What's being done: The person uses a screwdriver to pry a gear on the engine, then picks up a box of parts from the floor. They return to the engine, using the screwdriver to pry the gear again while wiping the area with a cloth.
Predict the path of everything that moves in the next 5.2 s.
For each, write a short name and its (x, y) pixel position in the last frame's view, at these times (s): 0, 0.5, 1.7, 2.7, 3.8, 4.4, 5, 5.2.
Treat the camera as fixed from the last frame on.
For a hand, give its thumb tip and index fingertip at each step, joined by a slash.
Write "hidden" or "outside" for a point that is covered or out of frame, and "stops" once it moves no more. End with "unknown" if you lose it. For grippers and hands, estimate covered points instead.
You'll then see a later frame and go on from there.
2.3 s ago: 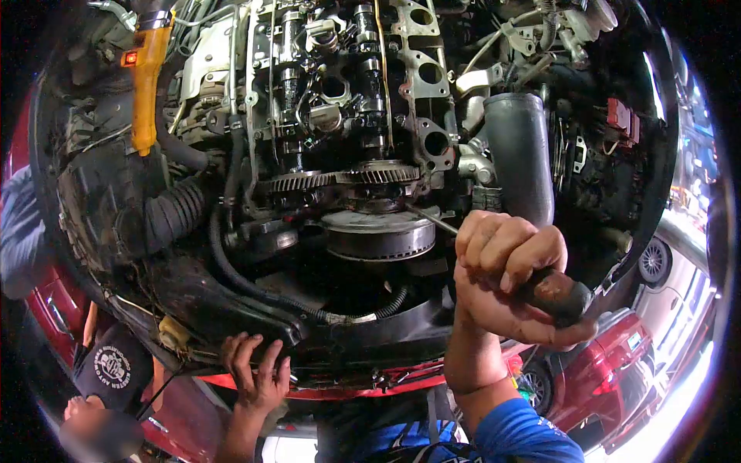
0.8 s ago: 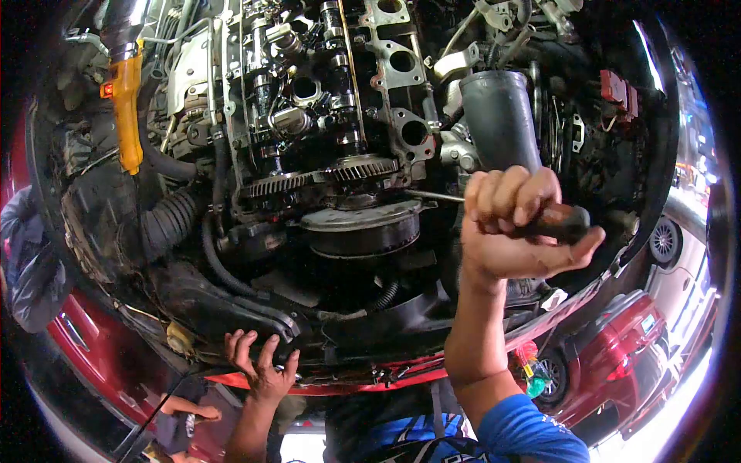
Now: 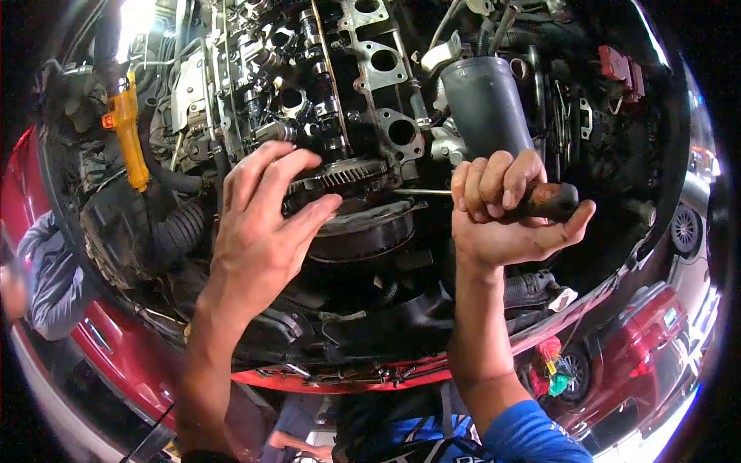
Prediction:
screwdriver with black and orange handle: (528, 201) (522, 201) (535, 200) (504, 206) (547, 211) (567, 199) (532, 190) (522, 191)
left hand: (317, 218)/(332, 197) (370, 195)/(381, 171) (376, 195)/(380, 183) (314, 224)/(306, 206) (259, 309)/(257, 284) (345, 193)/(358, 175) (362, 171)/(372, 155) (347, 193)/(362, 179)
right hand: (600, 214)/(518, 200) (596, 214)/(514, 201) (599, 217)/(524, 202) (603, 196)/(527, 193) (624, 211)/(551, 203) (641, 212)/(584, 203) (606, 201)/(515, 195) (599, 204)/(511, 193)

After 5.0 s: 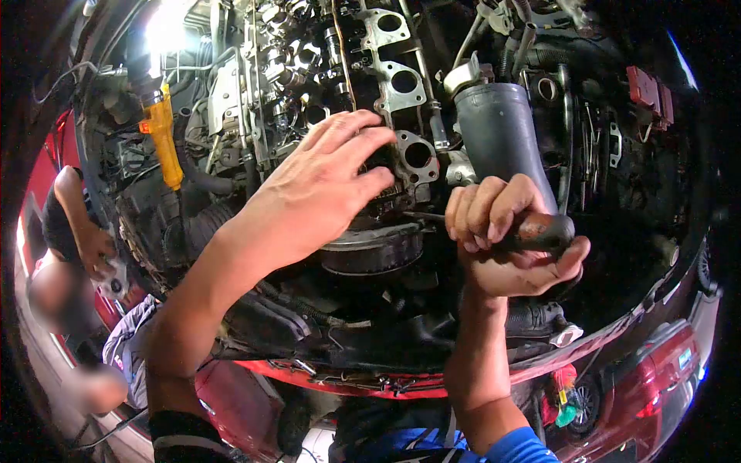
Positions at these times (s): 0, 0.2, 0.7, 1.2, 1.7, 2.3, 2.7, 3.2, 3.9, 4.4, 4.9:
screwdriver with black and orange handle: (523, 230) (516, 230) (517, 229) (523, 240) (513, 229) (514, 227) (521, 230) (544, 247) (510, 239) (515, 243) (511, 252)
left hand: (368, 195)/(378, 181) (356, 214)/(369, 202) (380, 211)/(392, 197) (373, 209)/(382, 195) (377, 218)/(386, 208) (386, 213)/(399, 204) (364, 206)/(381, 193) (313, 219)/(315, 204) (321, 284)/(321, 270) (337, 341)/(336, 327) (342, 336)/(338, 321)
right hand: (604, 249)/(505, 234) (599, 250)/(504, 231) (599, 245)/(507, 227) (606, 261)/(511, 236) (598, 241)/(505, 226) (598, 236)/(506, 224) (603, 243)/(513, 227) (623, 274)/(533, 246) (601, 261)/(504, 237) (604, 266)/(507, 242) (600, 283)/(503, 251)

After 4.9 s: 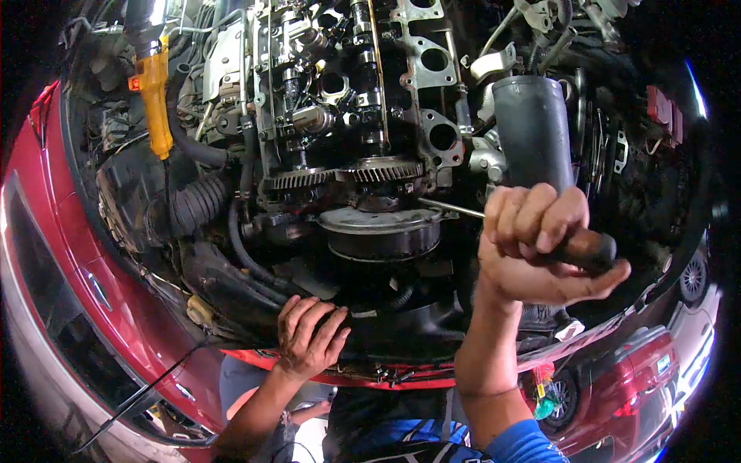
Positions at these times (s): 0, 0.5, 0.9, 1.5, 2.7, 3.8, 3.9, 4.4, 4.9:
screwdriver with black and orange handle: (558, 247) (557, 241) (536, 243) hidden hidden hidden hidden hidden (399, 364)
left hand: (346, 327)/(343, 311) (346, 326)/(342, 310) (348, 326)/(340, 308) (382, 352)/(361, 319) (388, 345)/(359, 305) (348, 406)/(339, 376) (352, 428)/(349, 408) (424, 366)/(424, 360) (410, 337)/(423, 331)
right hand: (634, 282)/(553, 245) (634, 270)/(554, 241) (634, 277)/(554, 238) (599, 217)/(563, 200) (500, 220)/(488, 219) (498, 278)/(488, 271) (498, 294)/(487, 286) (471, 395)/(468, 385) (384, 360)/(389, 361)

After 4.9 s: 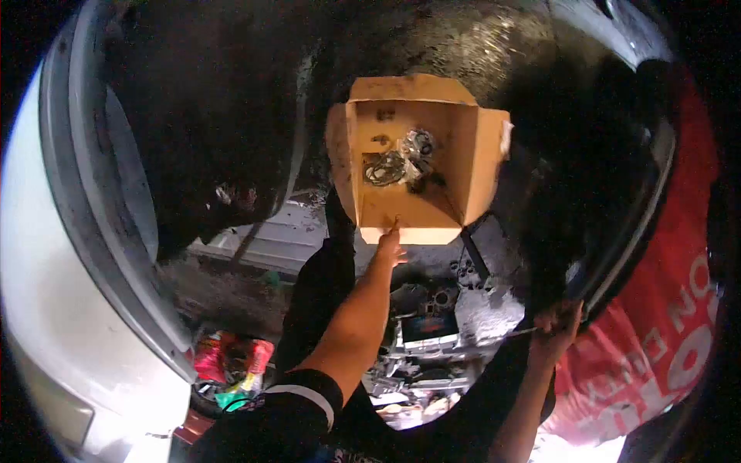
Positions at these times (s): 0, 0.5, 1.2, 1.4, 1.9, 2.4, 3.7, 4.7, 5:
screwdriver with black and orange handle: (544, 328) (514, 323) (469, 322) (480, 352) (603, 427) hidden hidden hidden hidden
open cardboard box of parts: (412, 160) (358, 118) (194, 57) (194, 57) (194, 57) (194, 57) hidden hidden hidden
left hand: (399, 217)/(394, 231) (330, 182)/(335, 176) (209, 140)/(211, 145) (292, 206)/(282, 203) (436, 236)/(428, 225) unknown
right hand: (586, 307)/(570, 311) (551, 291)/(538, 302) (511, 286)/(497, 302) (535, 307)/(512, 321) (641, 415)/(627, 418) unknown

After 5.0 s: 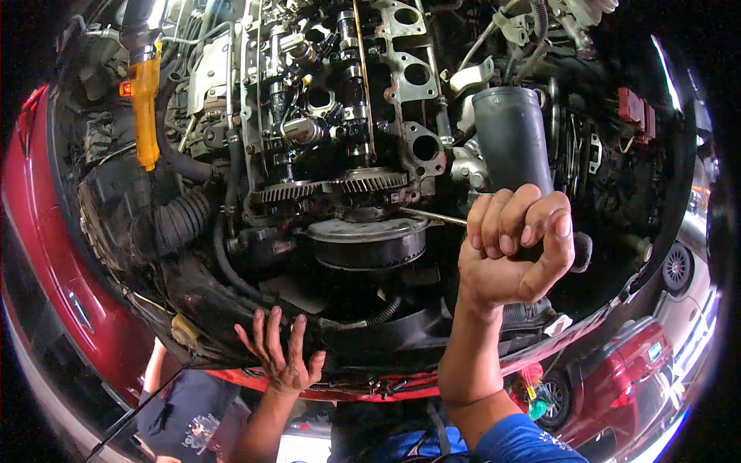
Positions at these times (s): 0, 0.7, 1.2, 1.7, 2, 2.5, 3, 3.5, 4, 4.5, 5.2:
screwdriver with black and orange handle: (509, 237) (514, 245) (534, 252) (524, 243) (519, 242) (513, 237) (520, 241) (530, 244) (512, 243) (527, 242) (532, 242)
right hand: (572, 218)/(532, 238) (561, 219)/(522, 239) (590, 238)/(551, 252) (576, 224)/(537, 242) (563, 219)/(529, 240) (563, 218)/(530, 236) (565, 222)/(529, 242) (582, 236)/(545, 250) (554, 224)/(518, 242) (576, 228)/(539, 245) (581, 225)/(547, 241)

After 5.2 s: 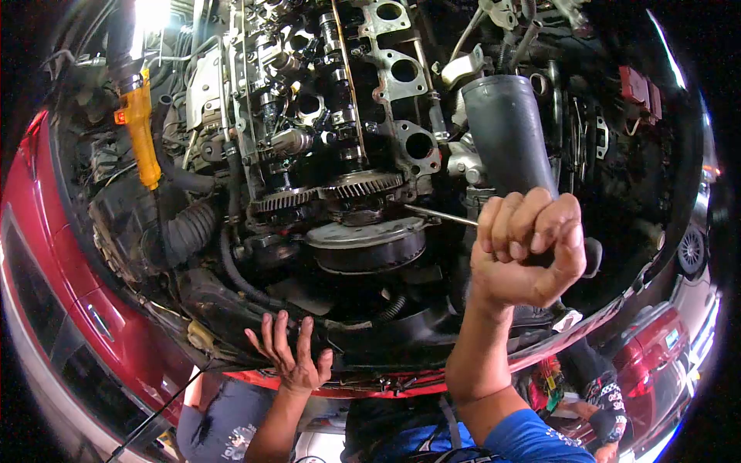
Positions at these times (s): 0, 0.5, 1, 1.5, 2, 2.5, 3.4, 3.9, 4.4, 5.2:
screwdriver with black and orange handle: (523, 244) (505, 242) (533, 259) (545, 264) (521, 274) (312, 305) (375, 234) (365, 251) (393, 216) (416, 214)
left hand: (326, 351)/(305, 318) (328, 351)/(307, 318) (328, 350)/(306, 319) (328, 350)/(306, 319) (327, 350)/(305, 319) (329, 350)/(311, 322) (332, 352)/(312, 322) (280, 270)/(280, 245) (310, 225)/(306, 226) (318, 218)/(311, 217)
right hand: (577, 225)/(540, 243) (554, 219)/(515, 239) (590, 254)/(547, 261) (596, 250)/(555, 258) (586, 281)/(541, 274) (297, 341)/(345, 302) (405, 180)/(398, 221) (382, 213)/(387, 236) (408, 164)/(404, 202) (447, 164)/(435, 205)

